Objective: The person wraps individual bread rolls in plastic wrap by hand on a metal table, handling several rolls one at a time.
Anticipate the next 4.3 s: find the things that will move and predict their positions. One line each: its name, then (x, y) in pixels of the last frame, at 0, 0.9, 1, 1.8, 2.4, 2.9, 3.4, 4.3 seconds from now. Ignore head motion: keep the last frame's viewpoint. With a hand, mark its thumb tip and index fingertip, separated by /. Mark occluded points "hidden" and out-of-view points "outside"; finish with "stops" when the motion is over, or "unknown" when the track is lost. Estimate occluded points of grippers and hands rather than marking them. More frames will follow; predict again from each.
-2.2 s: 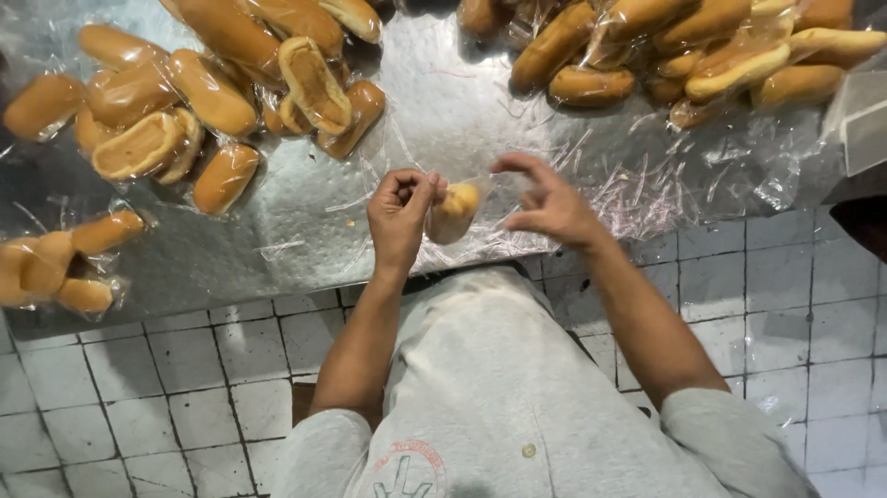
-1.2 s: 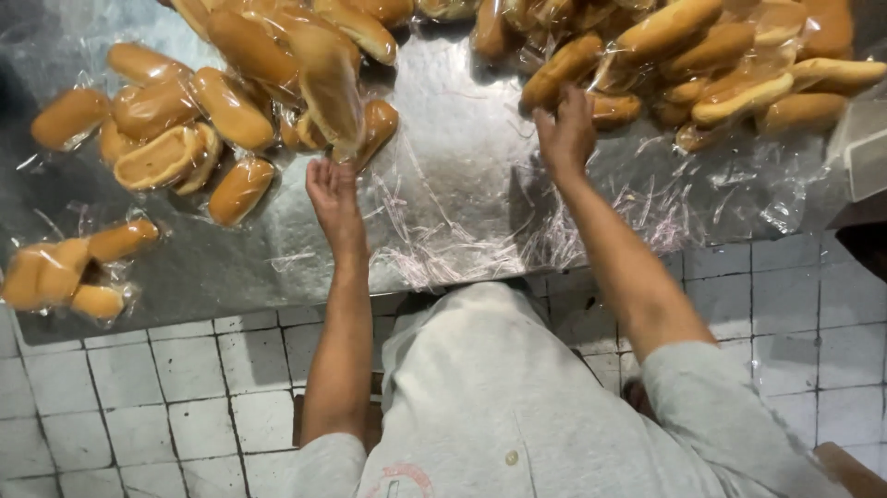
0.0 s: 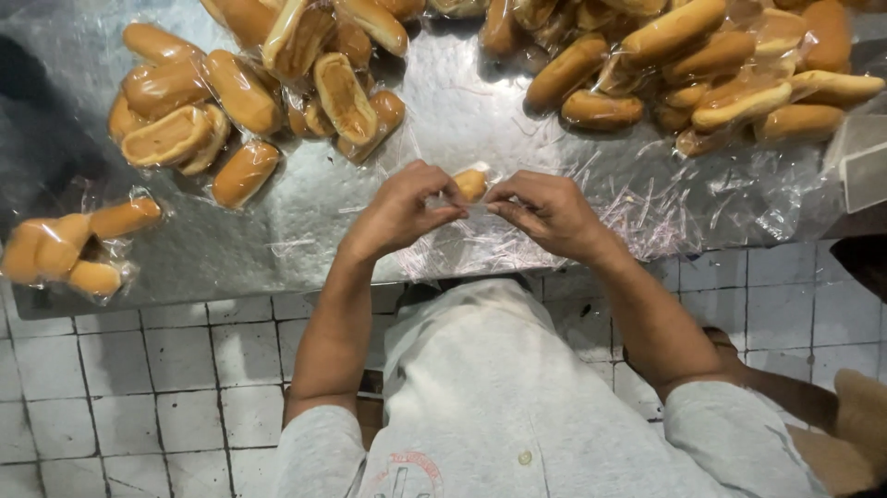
plastic-wrapped bread roll: (468, 187) (464, 214) (461, 211) (471, 160) (281, 47) (225, 98) stops
plastic-wrapped bread roll: (565, 72) (565, 72) (565, 72) (565, 72) (565, 72) (548, 109) (480, 227) (453, 191)
left hand: (464, 218)/(461, 204) (467, 215)/(469, 201) (457, 203)/(448, 194) (443, 184)/(437, 178) (366, 160)/(351, 154) (440, 199)/(430, 184) (477, 219)/(478, 210) (452, 208)/(455, 212)
right hand: (492, 206)/(485, 200) (468, 237)/(476, 229) (507, 209)/(515, 211) (487, 191)/(495, 178) (533, 128)/(532, 141) (555, 127)/(562, 127) (512, 208)/(512, 203) (456, 218)/(463, 211)

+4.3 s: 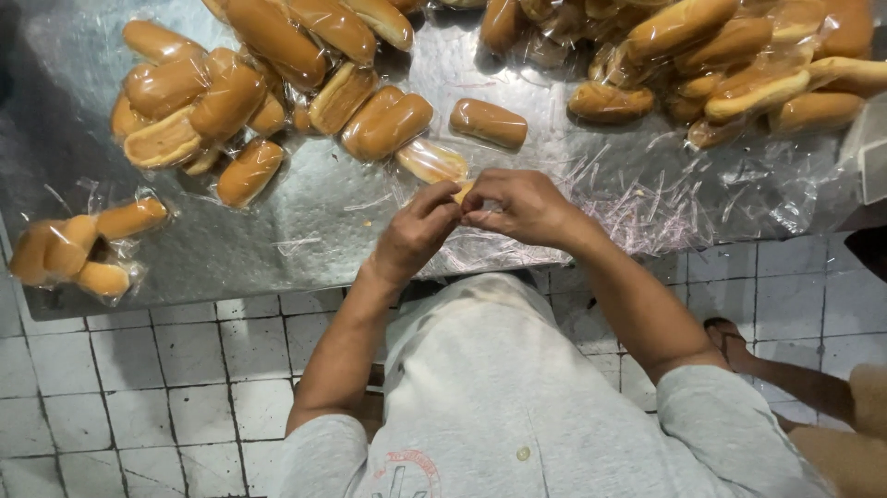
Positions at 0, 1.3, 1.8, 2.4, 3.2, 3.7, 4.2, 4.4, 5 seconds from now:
plastic-wrapped bread roll: (463, 196) (472, 178) (501, 196) (431, 170) (449, 180) (444, 191) (339, 75) (355, 86) (355, 86)
plastic-wrapped bread roll: (488, 123) (488, 123) (488, 123) (484, 123) (493, 121) (493, 121) (487, 125) (444, 180) (469, 176)
left hand: (460, 210)/(463, 214) (454, 142)/(454, 146) (480, 221)/(475, 201) (438, 192)/(403, 146) (416, 183)/(413, 181) (449, 212)/(445, 181) (384, 163)/(376, 152) (450, 165)/(442, 160) (455, 186)/(451, 176)
right hand: (464, 221)/(471, 213) (505, 150)/(506, 147) (510, 222)/(507, 217) (497, 159)/(512, 113) (458, 205)/(458, 168) (454, 223)/(451, 163) (486, 161)/(508, 139) (472, 208)/(485, 186) (492, 173)/(488, 164)

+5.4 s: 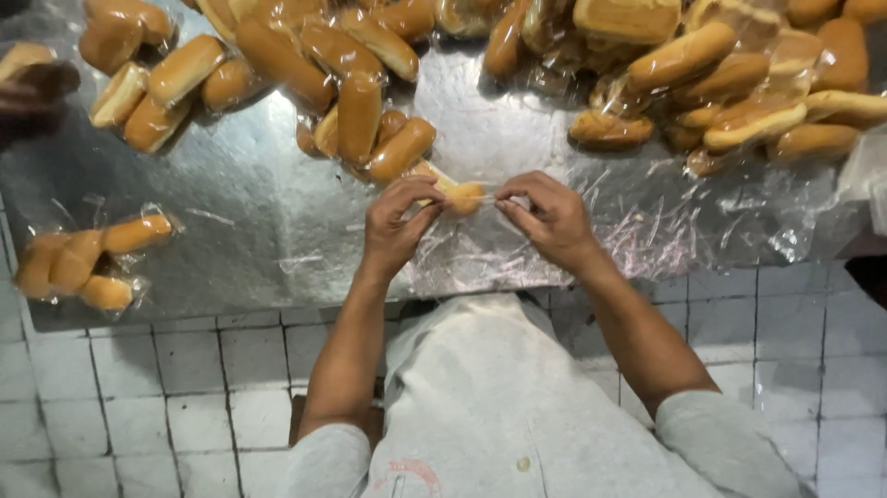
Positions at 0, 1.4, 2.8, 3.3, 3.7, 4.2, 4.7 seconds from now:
plastic-wrapped bread roll: (463, 199) (447, 196) (325, 109) stops
plastic-wrapped bread roll: (611, 130) (611, 130) (458, 228) (472, 189) (466, 191) (474, 211) (475, 204)
left hand: (446, 204)/(442, 198) (438, 164)/(438, 166) (470, 214)/(464, 189) (464, 195)/(460, 185) (455, 198)/(457, 188) (447, 188)/(444, 137) (465, 179)/(460, 149)
right hand: (501, 204)/(499, 197) (481, 178)/(481, 175) (513, 194)/(526, 160) (492, 198)/(490, 189) (490, 213)/(493, 168) (508, 217)/(502, 199) (487, 232)/(489, 217)

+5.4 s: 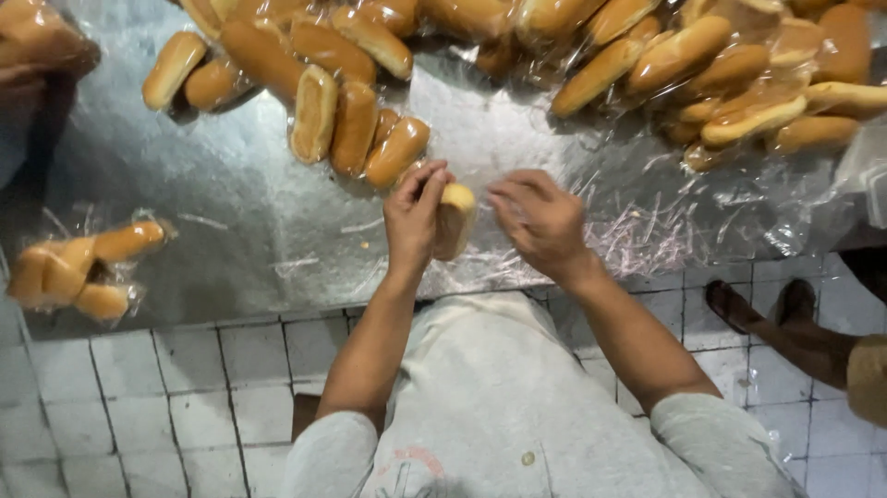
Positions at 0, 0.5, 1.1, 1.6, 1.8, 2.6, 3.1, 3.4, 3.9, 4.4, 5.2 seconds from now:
plastic-wrapped bread roll: (453, 219) (454, 227) (455, 231) (442, 215) (447, 207) (478, 217) (498, 192) (504, 215) (411, 171) (210, 63) (210, 63)
plastic-wrapped bread roll: (464, 15) (464, 15) (464, 15) (464, 15) (464, 15) (464, 15) (464, 15) (464, 15) (464, 15) (464, 15) (542, 254)
left hand: (441, 179)/(443, 168) (451, 199)/(451, 180) (453, 212)/(460, 197) (413, 192)/(411, 177) (423, 190)/(419, 178) (473, 193)/(475, 185) (487, 165)/(484, 174) (491, 234)/(482, 232) (385, 181)/(384, 177) (388, 234)/(390, 230) (516, 247)/(530, 197)
right hand: (487, 198)/(490, 188) (457, 188)/(461, 187) (454, 192)/(466, 194) (610, 186)/(632, 174) (464, 255)/(495, 195) (498, 190)/(496, 193) (523, 170)/(521, 172) (521, 240)/(529, 229) (589, 258)/(588, 247) (506, 157)/(505, 150) (534, 227)/(527, 220)

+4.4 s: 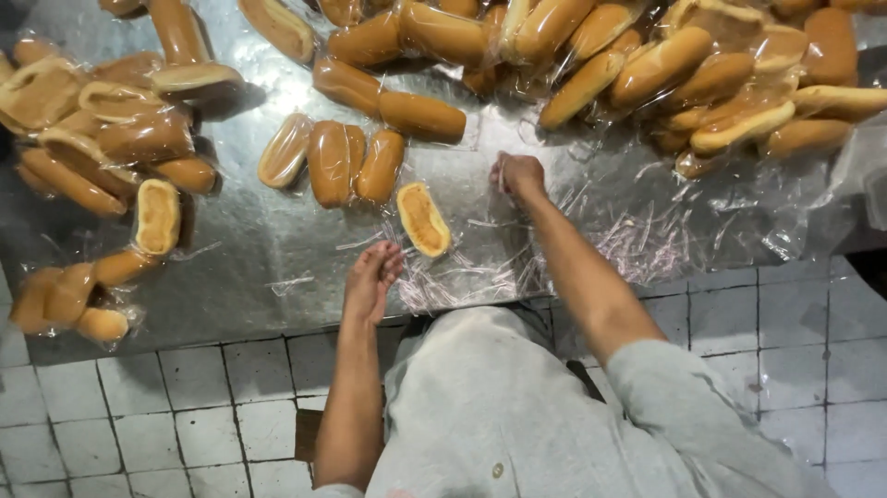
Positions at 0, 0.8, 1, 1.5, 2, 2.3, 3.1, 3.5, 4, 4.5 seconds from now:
plastic-wrapped bread roll: (421, 116) (515, 257) (496, 243) (464, 243) (466, 223) (459, 238) (484, 170) (471, 214) (234, 55) (255, 45)
plastic-wrapped bread roll: (581, 89) (581, 89) (581, 89) (581, 89) (581, 89) (581, 89) (581, 89) (581, 89) (562, 95) (509, 172)
left hand: (381, 247)/(384, 243) (506, 259)/(518, 209) (489, 253)/(487, 244) (457, 240)/(461, 238) (448, 236)/(448, 232) (440, 206)/(431, 208) (470, 185)/(464, 185) (465, 243)/(450, 221) (422, 222)/(415, 209) (460, 232)/(463, 195)
right hand: (500, 164)/(499, 157) (524, 238)/(517, 232) (522, 246)/(523, 243) (477, 239)/(480, 235) (496, 245)/(507, 246) (499, 262)/(501, 200) (512, 197)/(520, 185) (507, 217)/(512, 207) (555, 114)/(558, 120) (509, 184)/(517, 181)

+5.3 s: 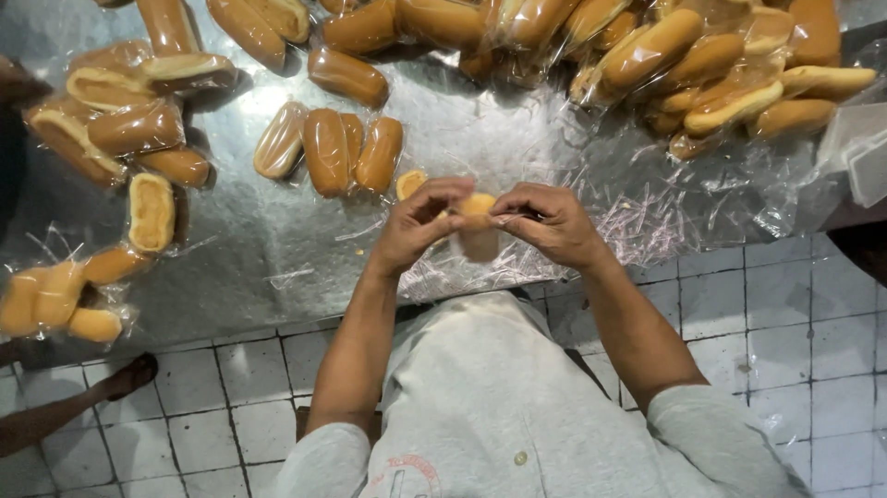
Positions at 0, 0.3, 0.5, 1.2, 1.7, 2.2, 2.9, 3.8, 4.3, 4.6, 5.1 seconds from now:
plastic-wrapped bread roll: (477, 221) (483, 201) (496, 224) (481, 219) (477, 214) (499, 194) (305, 79) stops
plastic-wrapped bread roll: (649, 50) (649, 50) (649, 50) (649, 50) (649, 50) (649, 50) (633, 70) (502, 243) (539, 219) (538, 228) (507, 237)
left hand: (468, 230)/(463, 188) (467, 212)/(459, 202) (478, 212)/(473, 206) (471, 223)/(468, 218) (461, 158)/(459, 159) (498, 249)/(495, 213) (461, 208)/(450, 191) (491, 254)/(489, 202) (504, 214)/(499, 204) (499, 219)/(497, 215) (492, 240)/(498, 231)
right hand: (493, 221)/(491, 213) (506, 220)/(503, 212) (516, 224)/(514, 217) (511, 230)/(516, 225) (505, 175)/(505, 171) (501, 218)/(504, 214) (600, 112)/(604, 119) (503, 220)/(503, 212) (529, 226)/(525, 220) (547, 234)/(542, 227) (491, 252)/(497, 242)

